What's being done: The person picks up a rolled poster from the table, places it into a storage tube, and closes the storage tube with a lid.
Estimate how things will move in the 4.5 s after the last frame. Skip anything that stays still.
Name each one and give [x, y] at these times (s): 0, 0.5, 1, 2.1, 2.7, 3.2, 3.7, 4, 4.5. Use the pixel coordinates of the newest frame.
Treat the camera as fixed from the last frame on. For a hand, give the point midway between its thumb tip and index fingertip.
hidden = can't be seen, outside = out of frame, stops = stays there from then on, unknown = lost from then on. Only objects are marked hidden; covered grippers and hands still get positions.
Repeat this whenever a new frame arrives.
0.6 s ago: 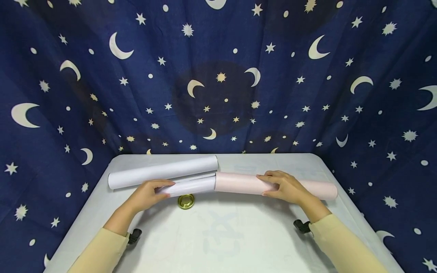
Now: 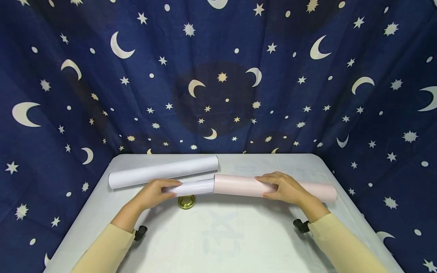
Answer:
left hand: [186, 190] [189, 189] [193, 188] [205, 187] [186, 183] [184, 186] [189, 187] [191, 188] [195, 190]

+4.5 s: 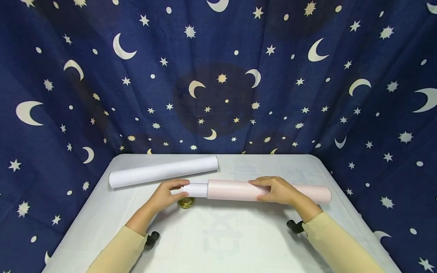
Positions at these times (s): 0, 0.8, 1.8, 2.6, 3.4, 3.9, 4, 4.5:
left hand: [195, 189] [203, 189] [212, 189] [200, 191] [193, 197] [196, 202] stops

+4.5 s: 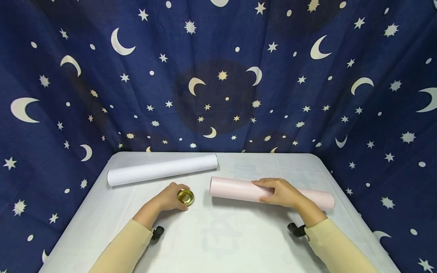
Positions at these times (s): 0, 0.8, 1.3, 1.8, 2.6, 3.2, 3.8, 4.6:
round gold lid: [186, 197] [186, 193] [191, 189] [198, 185] [203, 187] stops
left hand: [195, 200] [196, 194] [199, 191] [206, 186] [211, 188] [212, 189] [209, 192] [212, 190]

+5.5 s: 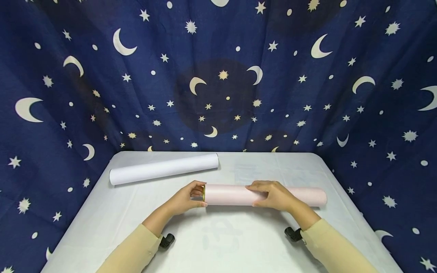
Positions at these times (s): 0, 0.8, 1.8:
pink storage tube: [266, 196] [274, 179] [279, 170]
round gold lid: [203, 194] [215, 175] [223, 165]
left hand: [213, 195] [200, 187] [168, 186]
right hand: [257, 198] [266, 180] [269, 170]

